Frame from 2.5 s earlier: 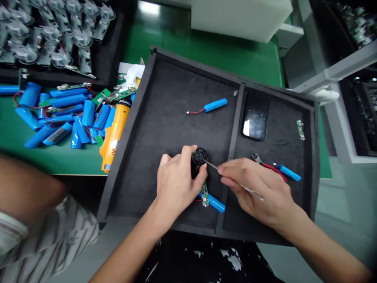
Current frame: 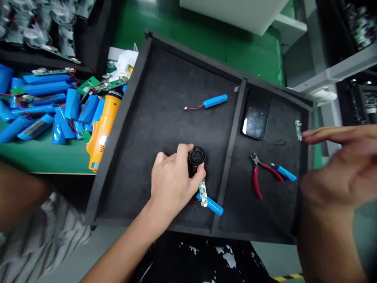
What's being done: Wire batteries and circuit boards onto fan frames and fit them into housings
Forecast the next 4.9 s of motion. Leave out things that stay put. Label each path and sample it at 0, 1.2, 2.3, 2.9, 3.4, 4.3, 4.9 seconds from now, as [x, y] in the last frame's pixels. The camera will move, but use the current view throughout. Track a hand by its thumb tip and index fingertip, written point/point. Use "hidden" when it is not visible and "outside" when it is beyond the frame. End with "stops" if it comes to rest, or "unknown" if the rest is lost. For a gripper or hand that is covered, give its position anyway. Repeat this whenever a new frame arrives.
black and gray fan frame: [196, 160] [224, 145] [219, 144] [218, 144] [216, 145] stops
green circuit board: [203, 193] [230, 169] [233, 168] [231, 169] [231, 169] [227, 169] [226, 168]
left hand: [198, 163]/[193, 151] [226, 141]/[223, 138] [218, 139]/[216, 126] [220, 140]/[211, 122] [217, 139]/[208, 122] stops

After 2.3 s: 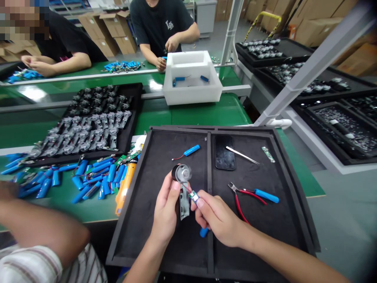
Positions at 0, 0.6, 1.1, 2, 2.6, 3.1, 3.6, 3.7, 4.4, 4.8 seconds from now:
black and gray fan frame: [183, 183] [182, 184] [182, 184] [181, 185] [180, 184] [177, 183] [167, 181] [167, 182] stops
green circuit board: [195, 197] [193, 199] [194, 199] [192, 199] [192, 199] [190, 197] stops
blue battery: [204, 232] [203, 231] [203, 233] [204, 233] [204, 231] [202, 227] [199, 222] [199, 223] [204, 223] [202, 221]
left hand: [178, 182]/[182, 172] [178, 182]/[180, 170] [177, 182]/[179, 171] [176, 183]/[178, 172] [176, 182]/[177, 171] [172, 180]/[174, 170] [162, 177]/[167, 175] stops
right hand: [197, 200]/[193, 213] [196, 201]/[191, 213] [196, 201]/[191, 211] [195, 202]/[196, 216] [194, 202]/[191, 204] [195, 204]/[192, 207] stops

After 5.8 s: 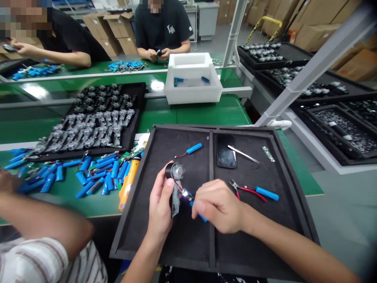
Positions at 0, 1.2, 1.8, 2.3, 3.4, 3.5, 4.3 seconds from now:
black and gray fan frame: [176, 181] [188, 183] [188, 188] [188, 189] [189, 190] [188, 190] [191, 186]
green circuit board: [187, 196] [197, 199] hidden hidden hidden hidden [197, 202]
left hand: [173, 178]/[172, 165] [184, 186]/[186, 168] [184, 184]/[190, 174] [184, 185]/[190, 175] [185, 186]/[189, 176] [185, 186]/[190, 175] [189, 180]/[193, 171]
right hand: [194, 209]/[197, 227] [195, 191]/[195, 160] [198, 194]/[194, 180] [196, 195]/[194, 181] [199, 194]/[193, 184] [198, 194]/[193, 183] [201, 189]/[197, 181]

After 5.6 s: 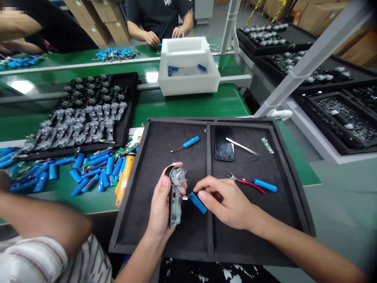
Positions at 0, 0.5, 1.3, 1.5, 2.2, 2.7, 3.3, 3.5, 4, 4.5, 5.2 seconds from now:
right hand: [199, 196]/[194, 194] [187, 199]/[185, 198] [188, 200]/[192, 207] [189, 200]/[193, 207] [193, 201]/[193, 207] stops

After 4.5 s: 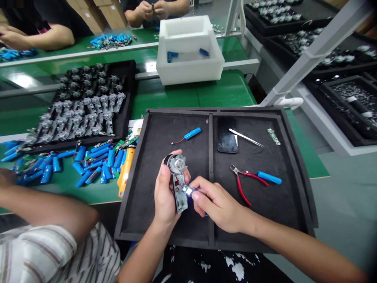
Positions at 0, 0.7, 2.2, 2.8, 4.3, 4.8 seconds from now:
green circuit board: [188, 191] [188, 191] [192, 185] stops
left hand: [162, 165]/[180, 153] [162, 165]/[181, 153] [170, 164]/[184, 156] stops
right hand: [193, 194]/[191, 199] [192, 195]/[192, 200] [214, 131]/[223, 111] [215, 129]/[218, 111] unknown

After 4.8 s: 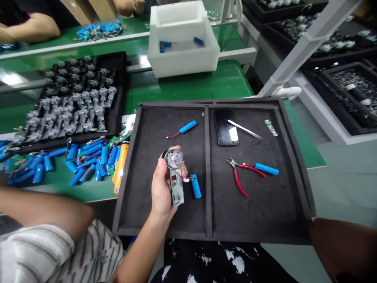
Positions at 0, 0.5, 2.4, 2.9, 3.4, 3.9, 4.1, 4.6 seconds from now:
black and gray fan frame: [176, 172] [194, 175] [167, 185] [147, 179] [155, 184] stops
metal tweezers: [244, 130] [244, 130] [251, 115] [232, 131] [206, 152] [167, 185] [166, 181] [165, 186]
green circuit board: [188, 179] hidden hidden [172, 197] stops
blue battery: [196, 186] hidden [191, 193] stops
left hand: [160, 158]/[179, 149] [211, 180]/[195, 153] [171, 184]/[160, 175] [152, 182]/[146, 165] [152, 187]/[155, 171] stops

